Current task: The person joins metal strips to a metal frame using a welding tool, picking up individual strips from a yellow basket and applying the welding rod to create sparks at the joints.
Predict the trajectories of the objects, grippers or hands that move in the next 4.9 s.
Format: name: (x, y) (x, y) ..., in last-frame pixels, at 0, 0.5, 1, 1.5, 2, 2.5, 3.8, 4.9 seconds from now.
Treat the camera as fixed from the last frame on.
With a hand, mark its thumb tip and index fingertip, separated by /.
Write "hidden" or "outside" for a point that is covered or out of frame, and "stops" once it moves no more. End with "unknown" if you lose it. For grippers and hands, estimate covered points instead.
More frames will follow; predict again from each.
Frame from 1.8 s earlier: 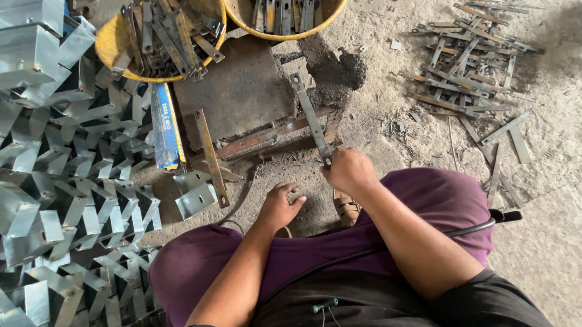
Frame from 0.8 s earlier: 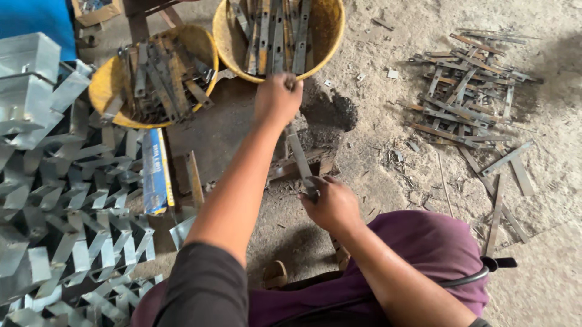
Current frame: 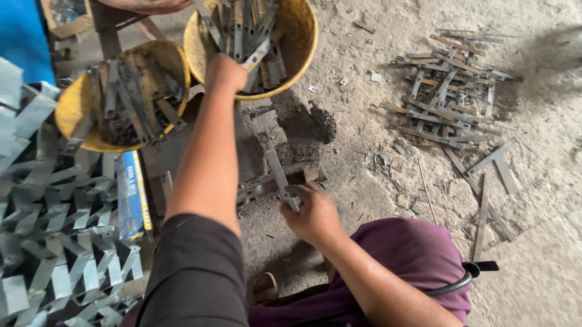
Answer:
grey flat metal strip: (276, 171) (262, 181) (262, 181) (262, 181) (262, 181) (262, 181) (275, 169) (267, 178)
rusty flat metal strip: (168, 189) (168, 189) (168, 189) (168, 189) (168, 189) (168, 189) (175, 216) (165, 220)
tarnished metal strip with holes: (256, 56) (248, 178) (272, 208) (227, 190) (238, 186) (239, 186) (224, 188) (217, 192)
black welding electrode holder: (482, 267) (482, 267) (482, 267) (482, 267) (482, 267) (482, 267) (482, 267) (495, 268)
left hand: (243, 67)/(233, 70) (256, 189)/(260, 184) (258, 236)/(263, 221) (222, 204)/(217, 188) (224, 199)/(224, 184) (232, 198)/(230, 181) (193, 211)/(187, 182) (234, 214)/(227, 186)
right hand: (282, 204)/(287, 189) (288, 183)/(285, 171) (294, 181)/(284, 192) (306, 173)/(298, 171) (300, 176)/(293, 171) (311, 173)/(312, 168) (268, 177)/(253, 158) (505, 236)/(474, 247)

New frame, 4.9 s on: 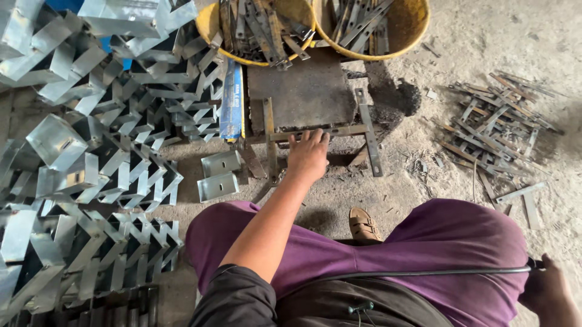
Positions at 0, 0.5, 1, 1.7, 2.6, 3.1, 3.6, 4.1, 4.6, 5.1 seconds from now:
black welding electrode holder: (537, 265) (571, 191) (489, 183) (485, 181) (488, 183) (489, 180) (486, 180) stops
right hand: (540, 249)/(507, 255) (574, 192)/(575, 185) (447, 197)/(505, 171) (446, 196)/(500, 168) (453, 197)/(497, 169) (453, 196)/(508, 171) (450, 197)/(503, 169) (449, 198)/(500, 168) (441, 201)/(490, 172) (446, 198)/(494, 169)

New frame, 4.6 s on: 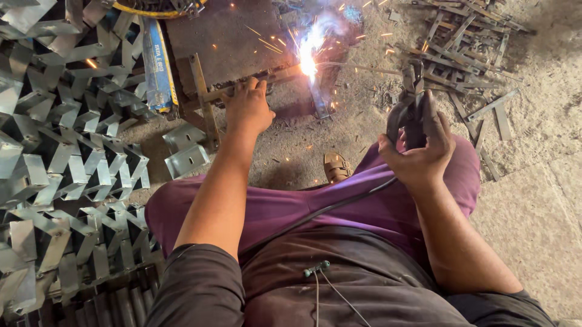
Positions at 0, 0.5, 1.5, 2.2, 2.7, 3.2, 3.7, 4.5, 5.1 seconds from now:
tarnished metal strip with holes: (253, 84) (254, 82) (249, 84) (257, 81) (255, 80) (259, 77) stops
black welding electrode holder: (412, 109) (414, 106) (194, 192) (190, 189) (199, 176) (197, 182) (196, 186) (192, 189) (192, 189)
left hand: (273, 116)/(262, 83) (274, 113)/(263, 79) (269, 105)/(257, 84) (275, 102)/(262, 78) (275, 96)/(262, 79) (282, 96)/(271, 78) stops
right hand: (382, 136)/(424, 94) (386, 132)/(426, 90) (206, 212)/(178, 187) (203, 205)/(170, 184) (211, 191)/(187, 164) (213, 200)/(181, 176) (212, 202)/(176, 182) (205, 203)/(174, 185) (207, 207)/(171, 184)

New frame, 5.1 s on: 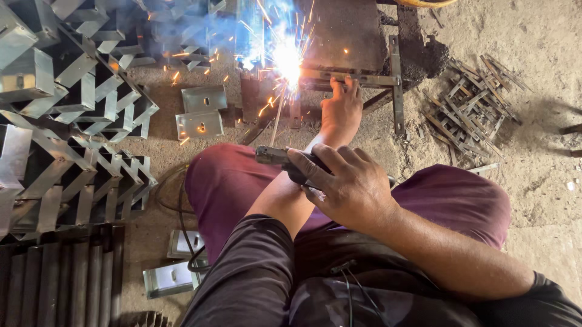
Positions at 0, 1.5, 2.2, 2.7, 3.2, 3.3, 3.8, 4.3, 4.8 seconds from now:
grey flat metal strip: (397, 84) (397, 84) (412, 72) outside outside outside outside outside outside
rusty flat metal strip: (295, 80) (295, 80) (336, 48) (341, 77) (340, 81) (337, 82) (343, 86) (339, 85) (346, 82)
tarnished metal strip with holes: (346, 78) (334, 82) (365, 59) (323, 23) (321, 18) (318, 18) (321, 21) (324, 21) (335, 18)
black welding electrode holder: (305, 166) (464, 162) (490, 161) (435, 150) (427, 148) stops
left hand: (353, 109)/(353, 85) (346, 91)/(342, 86) (362, 68)/(366, 57) (327, 33)/(330, 24) (328, 33)/(326, 30) (324, 34)/(325, 28) (325, 39)/(326, 30) (328, 34)/(331, 23) (334, 36)/(335, 18)
right hand: (305, 189)/(291, 152) (483, 144)/(491, 140) (483, 148)/(494, 151) (413, 158)/(448, 132) (406, 155)/(439, 131) (405, 155)/(439, 130) (407, 157)/(436, 132) stops

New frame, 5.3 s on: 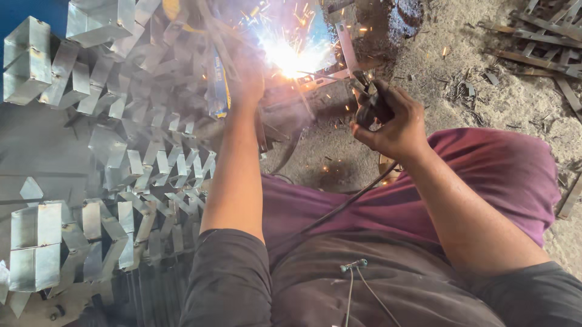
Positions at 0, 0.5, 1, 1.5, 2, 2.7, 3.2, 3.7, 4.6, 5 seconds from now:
grey flat metal strip: (215, 33) (210, 33) (257, 59) (297, 80) (301, 81) (301, 82) (299, 81) (298, 79) (302, 72) (321, 103)
rusty flat metal strip: (295, 80) (293, 78) (175, 98) (191, 48) (204, 37) (219, 36) (219, 35) (219, 34) (194, 43) (214, 79)
tarnished metal strip with holes: (252, 45) (251, 45) (249, 55) (246, 65) (254, 51) (260, 43) (259, 44) (259, 40) (250, 56) (275, 94)
black welding electrode holder: (373, 102) (391, 88) (419, 74) (374, 101) (372, 107) (372, 104) (372, 104) (372, 105) (467, 70) (574, 160)
left hand: (261, 61)/(256, 47) (260, 51)/(255, 40) (243, 64)/(253, 47) (263, 69)/(264, 73) (274, 59)/(273, 60) (279, 57)/(277, 58) (277, 58)/(277, 57) (278, 52)/(276, 54) (271, 57)/(275, 57) (289, 100)/(296, 82)
right hand: (355, 125)/(375, 80) (363, 103)/(389, 80) (394, 81)/(427, 58) (355, 122)/(376, 81) (354, 125)/(371, 84) (352, 125)/(370, 84) (353, 124)/(370, 84) (352, 125)/(368, 85) (445, 66)/(466, 60) outside

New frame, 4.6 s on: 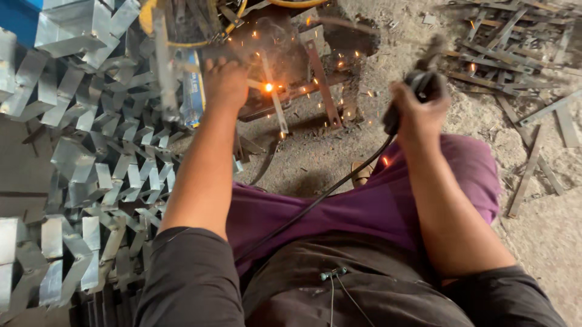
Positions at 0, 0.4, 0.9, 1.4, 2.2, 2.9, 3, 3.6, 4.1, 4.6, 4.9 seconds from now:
grey flat metal strip: (274, 93) (293, 121) (491, 40) (491, 40) hidden hidden hidden hidden hidden hidden hidden
rusty flat metal strip: (165, 64) (184, 96) outside hidden hidden hidden hidden hidden hidden hidden hidden
tarnished metal strip with holes: (221, 76) (245, 110) (528, 8) hidden hidden hidden hidden hidden hidden hidden hidden
black welding electrode holder: (414, 86) (513, 163) (505, 209) hidden hidden hidden hidden hidden hidden hidden hidden
dark flat metal strip: hidden hidden hidden hidden (186, 38) (217, 73) (255, 90) (238, 102) (232, 113) stops
shiny flat metal strip: hidden hidden hidden hidden (190, 36) (222, 70) (252, 91) (307, 72) (313, 102) (304, 108) (316, 90)
left hand: (242, 78)/(246, 77) (259, 116)/(266, 99) (411, 26)/(416, 9) (311, 138)/(310, 128) (318, 147)/(319, 135) (265, 118)/(287, 113) (263, 116)/(282, 109) (253, 124)/(236, 113) (245, 129)/(229, 121) stops
right hand: (396, 83)/(412, 78) (550, 157)/(521, 154) (517, 196)/(501, 211) (481, 103)/(483, 113) (201, 61)/(211, 35) (235, 81)/(236, 69) (272, 114)/(272, 96) (341, 128)/(331, 125) (330, 140)/(325, 140) (320, 142)/(316, 139) (324, 138)/(318, 134)

